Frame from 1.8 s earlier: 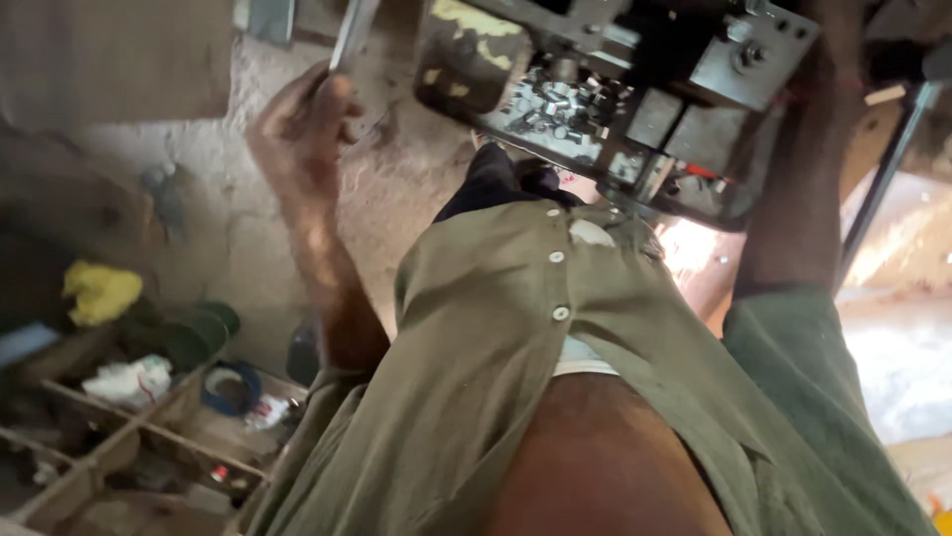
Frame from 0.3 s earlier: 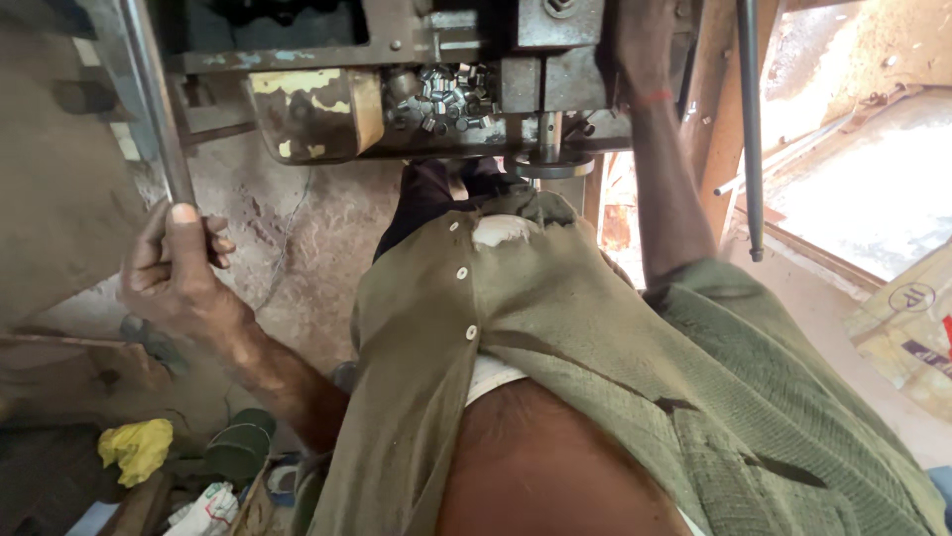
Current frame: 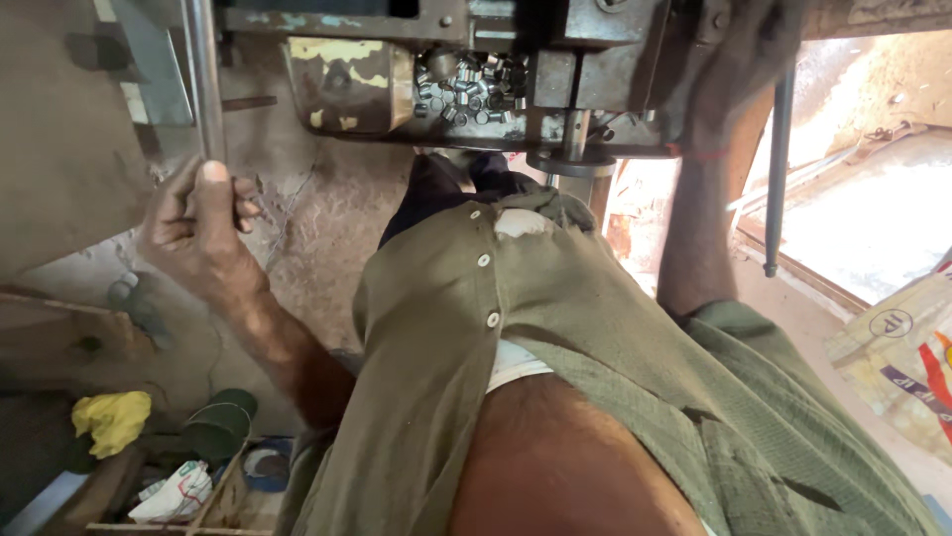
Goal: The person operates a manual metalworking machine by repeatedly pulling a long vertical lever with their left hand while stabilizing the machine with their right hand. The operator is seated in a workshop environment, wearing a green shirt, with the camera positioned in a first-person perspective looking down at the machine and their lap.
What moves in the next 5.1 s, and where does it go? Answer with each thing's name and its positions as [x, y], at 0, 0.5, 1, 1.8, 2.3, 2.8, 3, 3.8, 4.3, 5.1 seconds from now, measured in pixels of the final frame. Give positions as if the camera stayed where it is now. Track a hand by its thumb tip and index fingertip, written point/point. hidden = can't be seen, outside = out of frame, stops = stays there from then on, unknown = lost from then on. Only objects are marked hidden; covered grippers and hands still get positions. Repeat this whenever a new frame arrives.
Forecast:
long shiny steel lever: [204, 67] [233, 89] [272, 27] [281, 22] [235, 21] [226, 56] [225, 68] [251, 43] [246, 17] [155, 223]
dark metal lever with round hub: [779, 141] [776, 50] [751, 39] [763, 36] [763, 22] [757, 13] [758, 15] [764, 26] [782, 32] outside
left hand: [213, 169]/[208, 153] [299, 192]/[270, 157] [338, 199]/[307, 125] [348, 195]/[317, 140] [274, 159]/[253, 120] [172, 192]/[195, 161] [152, 196]/[167, 160] [204, 106]/[222, 101] [202, 120]/[193, 105] [149, 412]/[161, 369]
right hand: outside/[744, 6] [750, 54]/[790, 78] [784, 16]/[789, 21] [797, 14]/[803, 32] outside/[802, 15] outside outside outside outside [585, 91]/[583, 63]

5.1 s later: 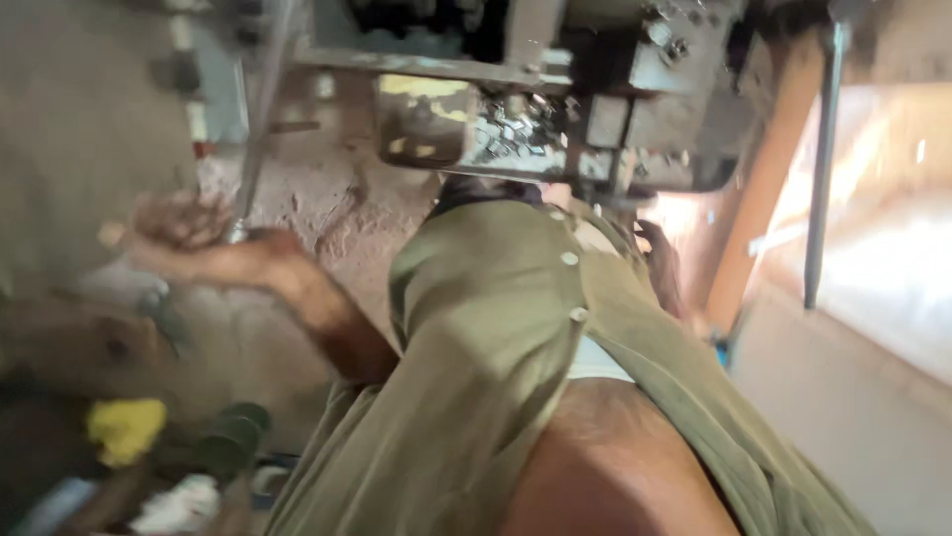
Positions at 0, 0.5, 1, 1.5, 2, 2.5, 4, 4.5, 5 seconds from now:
long shiny steel lever: [268, 89] [243, 64] [221, 26] outside outside outside outside outside outside
black metal handwheel: [614, 197] [618, 204] [620, 226] [618, 272] [597, 303] [577, 309] [573, 309] [568, 307] [569, 300]
left hand: [123, 239]/[160, 208] [109, 277]/[140, 252] [45, 278]/[88, 253] [28, 197]/[71, 186] outside/[59, 83] outside outside outside [47, 17]/[92, 12]
right hand: [630, 234]/[639, 215] [590, 197]/[587, 200] [567, 222]/[569, 214] [608, 296]/[600, 289] [580, 327]/[562, 329] [543, 304]/[546, 294] [636, 344]/[585, 315] [572, 311]/[555, 307] [562, 301]/[558, 297]

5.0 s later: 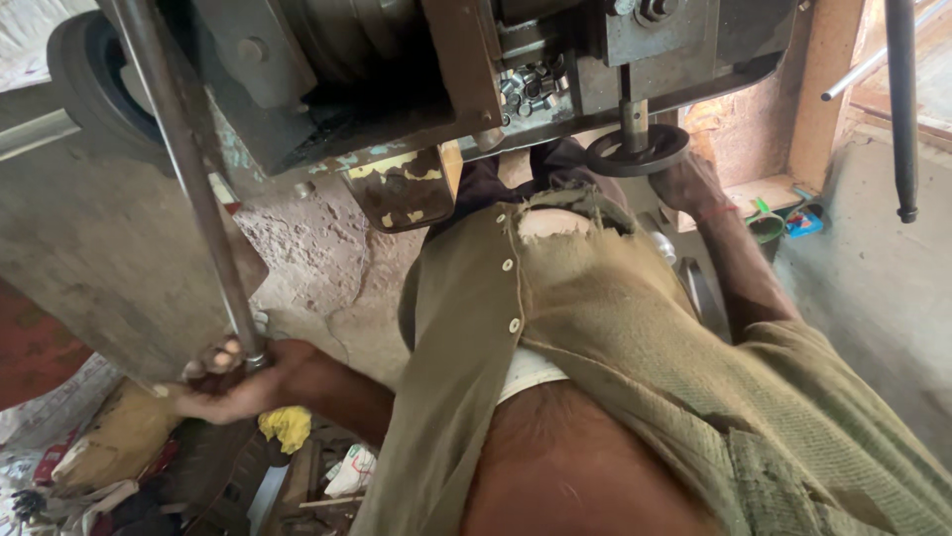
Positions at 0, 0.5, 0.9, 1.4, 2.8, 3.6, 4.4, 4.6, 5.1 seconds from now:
long shiny steel lever: [184, 156] [174, 147] [171, 148] [179, 152] [221, 192] [208, 179] [200, 170] stops
left hand: [165, 397]/[174, 368] [134, 389]/[162, 369] [131, 392]/[160, 371] [136, 389]/[161, 369] [163, 395]/[144, 368] [149, 389]/[148, 358] [151, 386]/[150, 362] [164, 384]/[143, 370] [145, 394]/[154, 363]
right hand: [631, 158]/[626, 154] [664, 168]/[654, 149] [696, 139]/[656, 150] [737, 126]/[676, 156] [639, 174]/[625, 166] [738, 122]/[669, 145] [675, 163]/[661, 163] [602, 176]/[605, 182] [637, 184]/[627, 174]

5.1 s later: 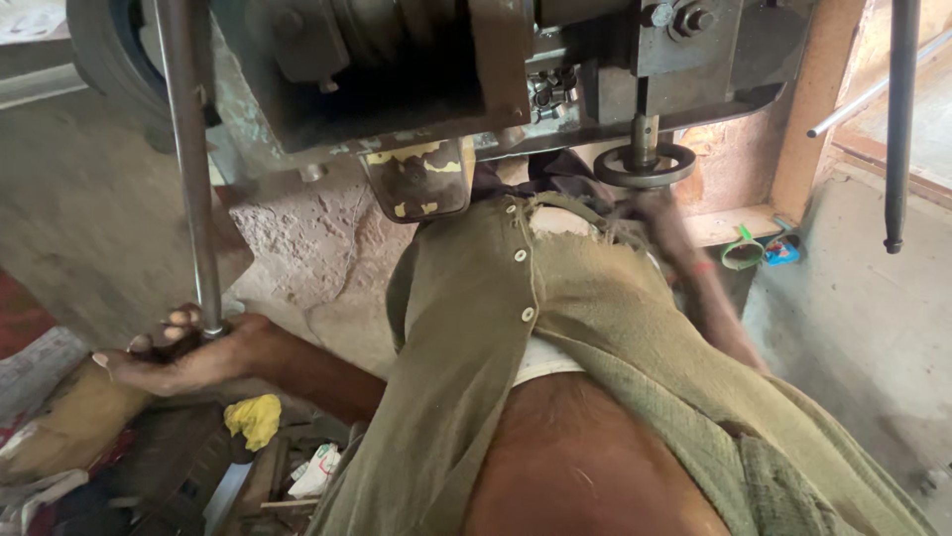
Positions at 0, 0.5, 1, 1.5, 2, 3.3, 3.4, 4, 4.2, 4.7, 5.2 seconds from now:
long shiny steel lever: [192, 143] [194, 144] [196, 149] [195, 151] [210, 151] [190, 151] [191, 150] [185, 145] [204, 145] [188, 147] [191, 146]
left hand: [114, 371]/[126, 340] [120, 374]/[128, 338] [118, 372]/[131, 335] [121, 366]/[118, 336] [139, 371]/[161, 344] [108, 363]/[125, 333] [112, 365]/[121, 331] [119, 365]/[121, 329] [130, 366]/[133, 334] [111, 367]/[111, 337] [115, 371]/[125, 334]
right hand: [632, 196]/[622, 186] [717, 160]/[661, 161] [735, 146]/[665, 155] [644, 169]/[637, 160] [633, 177]/[622, 168] [731, 141]/[663, 148] [718, 150]/[661, 155] [624, 192]/[611, 189] [636, 168]/[633, 157] [647, 173]/[642, 164] [733, 144]/[664, 154]

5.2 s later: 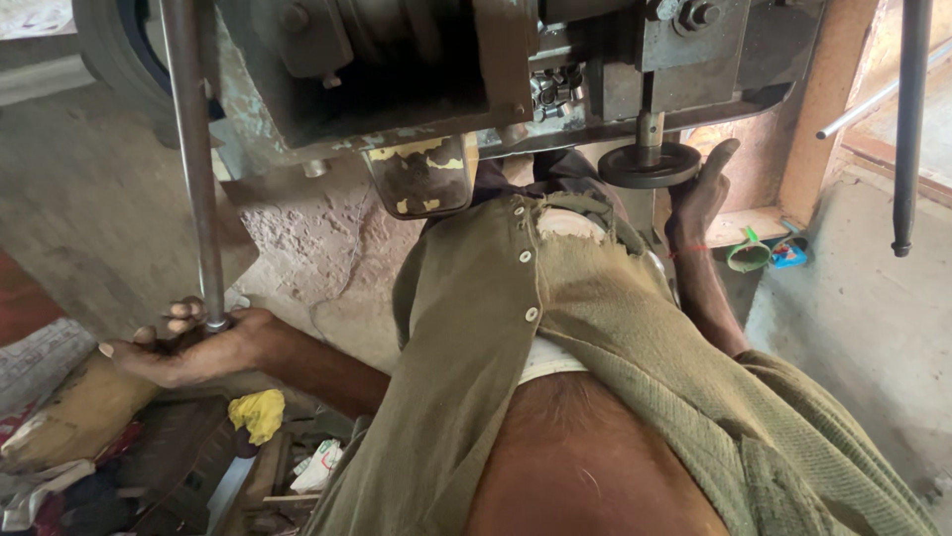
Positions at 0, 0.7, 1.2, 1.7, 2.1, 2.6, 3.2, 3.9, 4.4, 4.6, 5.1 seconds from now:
left hand: [120, 366]/[129, 329] [119, 364]/[124, 331] [139, 362]/[130, 344] [123, 364]/[108, 339] [114, 363]/[125, 331] [120, 368]/[120, 328] [123, 366]/[106, 335] [116, 372]/[101, 337] [113, 360]/[125, 327] [111, 357]/[128, 327] [151, 355]/[97, 355]
right hand: [739, 144]/[669, 153] [608, 175]/[607, 167] [630, 174]/[618, 165] [662, 173]/[653, 168] [723, 151]/[664, 153] [737, 144]/[668, 153] [641, 204]/[624, 207] [662, 181]/[651, 162] [733, 150]/[668, 151] [737, 145]/[667, 155] [623, 175]/[609, 177]

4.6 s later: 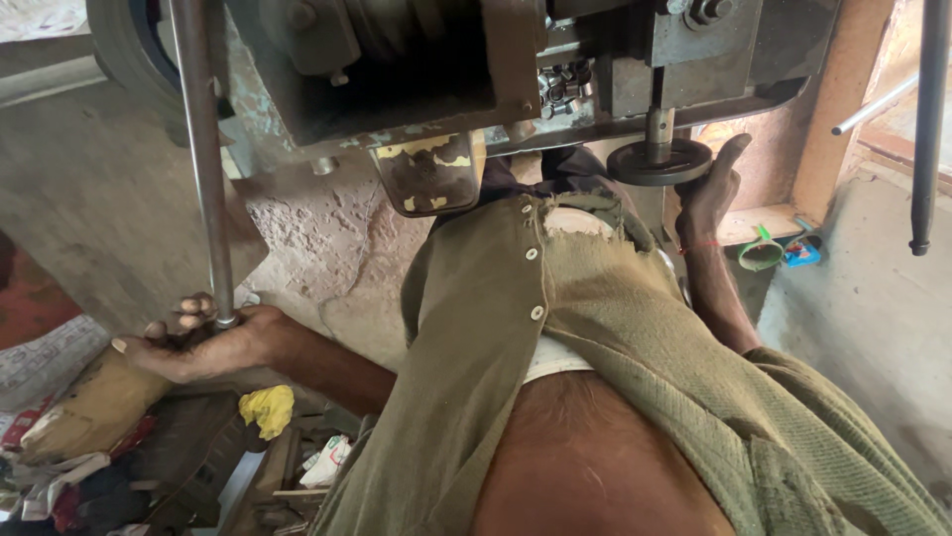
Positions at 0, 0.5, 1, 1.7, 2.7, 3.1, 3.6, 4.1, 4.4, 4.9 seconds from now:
left hand: [125, 354]/[141, 325] [164, 352]/[112, 352] [172, 357]/[128, 356] [134, 359]/[137, 324] [135, 364]/[141, 324] [131, 358]/[130, 324] [124, 357]/[123, 331] [121, 355]/[138, 326] [122, 352]/[147, 326] [134, 359]/[142, 328]
right hand: [750, 140]/[678, 151] [632, 171]/[618, 174] [616, 175]/[609, 169] [620, 186]/[625, 163] [664, 167]/[643, 162] [653, 202]/[640, 207] [631, 189]/[622, 169] [671, 172]/[646, 169] [745, 141]/[675, 152] [640, 179]/[625, 177]

